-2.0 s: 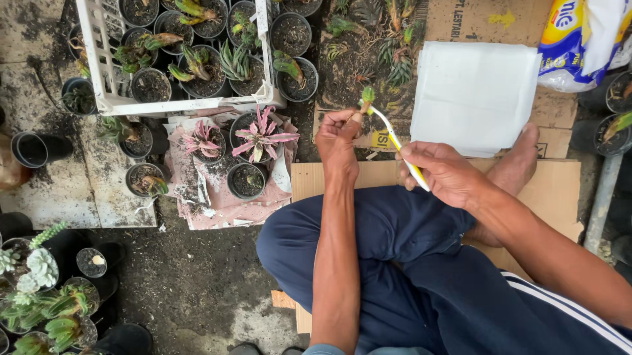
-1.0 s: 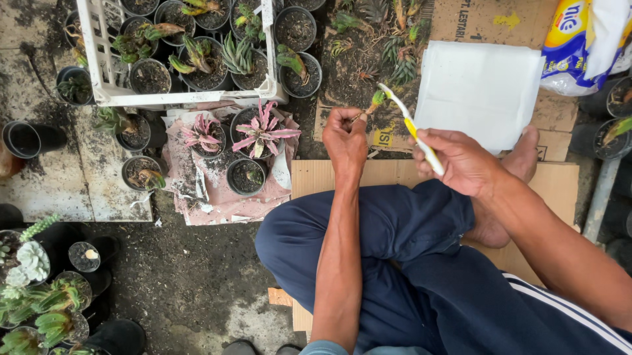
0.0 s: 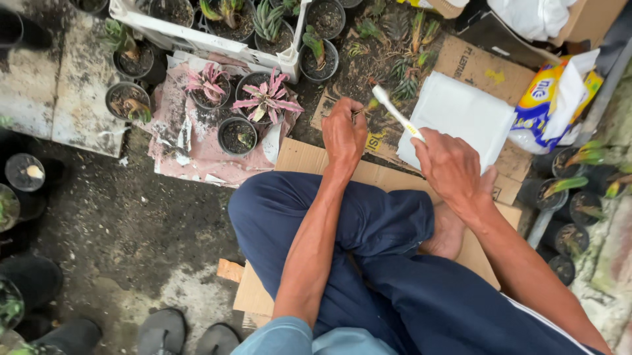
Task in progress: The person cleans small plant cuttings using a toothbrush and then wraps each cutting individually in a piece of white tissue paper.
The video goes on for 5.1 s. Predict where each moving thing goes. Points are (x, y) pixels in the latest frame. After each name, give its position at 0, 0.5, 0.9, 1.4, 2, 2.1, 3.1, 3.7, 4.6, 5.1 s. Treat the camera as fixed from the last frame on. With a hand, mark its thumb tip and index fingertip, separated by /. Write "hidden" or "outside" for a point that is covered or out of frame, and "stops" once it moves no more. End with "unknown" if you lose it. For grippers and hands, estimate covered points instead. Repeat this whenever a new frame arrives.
white and yellow toothbrush: (408, 124) (412, 113) (401, 115) (403, 111) (422, 105) (426, 99) (413, 130) (410, 129) (408, 131) (415, 127)
small green plant cutting: (368, 106) (363, 114) (361, 106) (358, 94) (371, 96) (374, 99) (377, 112) (373, 96) (377, 97) (381, 96)
left hand: (357, 116)/(360, 112) (352, 123)/(354, 120) (350, 111)/(357, 109) (352, 98)/(360, 98) (357, 103)/(368, 110) (361, 108)/(368, 117) (366, 124)/(360, 120) (366, 107)/(358, 103) (365, 110)/(366, 104) (366, 111)/(371, 110)
right hand: (414, 143)/(421, 135) (421, 130)/(426, 120) (417, 127)/(417, 120) (419, 126)/(418, 113) (436, 120)/(436, 109) (439, 113)/(439, 102) (424, 144)/(416, 141) (420, 139)/(411, 139) (420, 139)/(410, 138) (423, 134)/(422, 140)

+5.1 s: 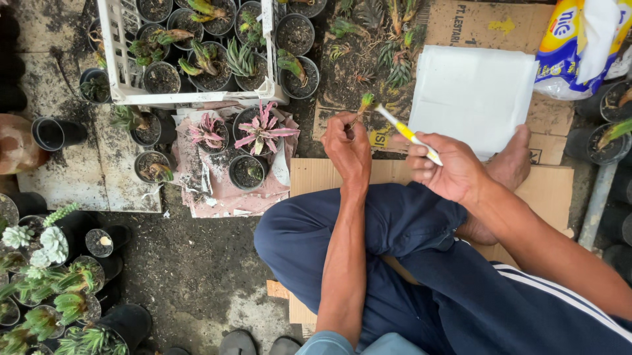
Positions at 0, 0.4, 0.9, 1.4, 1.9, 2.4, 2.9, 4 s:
white and yellow toothbrush: (405, 130) (407, 123) (410, 113) (403, 123) (413, 111) (418, 109) (410, 123) (414, 111)
right hand: (415, 134)/(416, 141) (415, 130)/(418, 137) (425, 129)/(415, 119) (413, 137)/(406, 119) (421, 125)/(417, 110) (430, 123)/(423, 107) (425, 135)/(415, 120) (428, 125)/(420, 109)

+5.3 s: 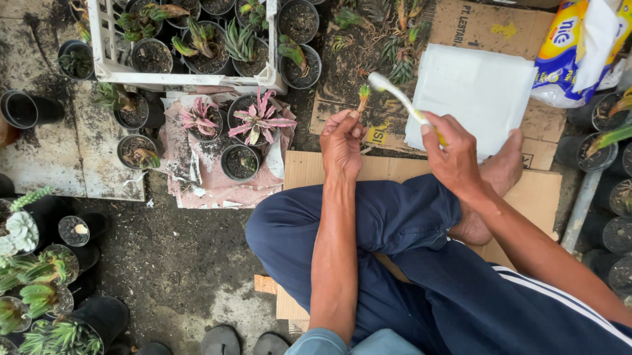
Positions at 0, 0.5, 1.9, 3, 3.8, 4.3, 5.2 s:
white and yellow toothbrush: (416, 113) (397, 135) (416, 113) (399, 131) (401, 134) (403, 130) (397, 136)
left hand: (356, 114)/(349, 113) (358, 112)/(350, 110) (360, 122)/(361, 119) (356, 122)/(357, 117) (357, 119)/(353, 115) (356, 119)/(348, 117) (351, 115)/(357, 112)
right hand: (428, 127)/(420, 113) (408, 147)/(400, 148) (431, 129)/(424, 119) (411, 145)/(408, 131) (414, 149)/(413, 136) (413, 145)/(417, 135) (410, 149)/(403, 152)

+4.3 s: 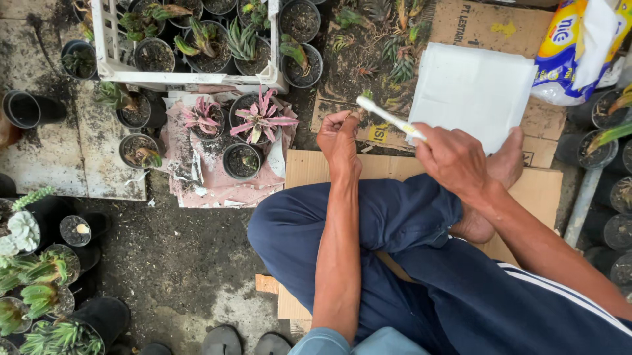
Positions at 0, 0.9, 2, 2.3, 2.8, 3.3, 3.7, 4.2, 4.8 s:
white and yellow toothbrush: (405, 127) (398, 134) (418, 113) (416, 111) (411, 115) (418, 113) (431, 103) (406, 125) (422, 106)
left hand: (357, 117)/(350, 114) (353, 112)/(359, 109) (360, 118)/(367, 114) (361, 117)/(365, 114) (360, 118)/(365, 115) stops
right hand: (415, 141)/(418, 132) (412, 146)/(405, 149) (430, 126)/(424, 116) (425, 128)/(422, 111) (421, 130)/(416, 114) (429, 131)/(426, 116) (438, 118)/(437, 105) (421, 133)/(414, 132) (437, 120)/(429, 114)

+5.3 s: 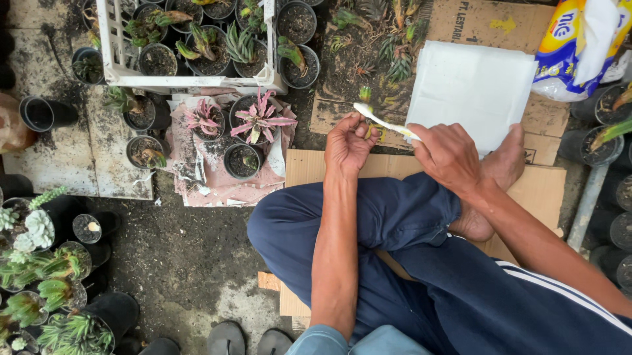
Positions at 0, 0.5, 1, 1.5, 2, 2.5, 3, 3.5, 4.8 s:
white and yellow toothbrush: (405, 131) (406, 113) (401, 131) (413, 119) (420, 109) (412, 117) (424, 105) (417, 113) (407, 117)
right hand: (416, 140)/(410, 127) (419, 125)/(411, 112) (415, 139)/(410, 127) (425, 139)/(417, 126) (431, 122)/(421, 119) (423, 135)/(420, 117) (434, 125)/(433, 110) (425, 125)/(424, 115) (421, 135)/(418, 121)

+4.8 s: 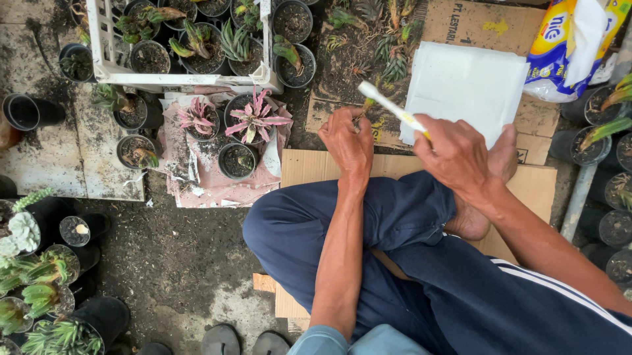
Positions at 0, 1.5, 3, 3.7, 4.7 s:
white and yellow toothbrush: (405, 116) (407, 125) (401, 127) (424, 116) (443, 166)
small green plant cutting: (366, 106) (369, 100) (362, 111) (359, 103) (369, 129)
left hand: (358, 123)/(362, 117) (362, 113)/(355, 111) (358, 119)/(355, 113) (351, 117)/(345, 113) (362, 143)/(357, 143)
right hand: (419, 134)/(417, 120) (423, 135)/(412, 132) (417, 147)/(413, 130) (429, 132)/(429, 115) (454, 178)/(445, 164)

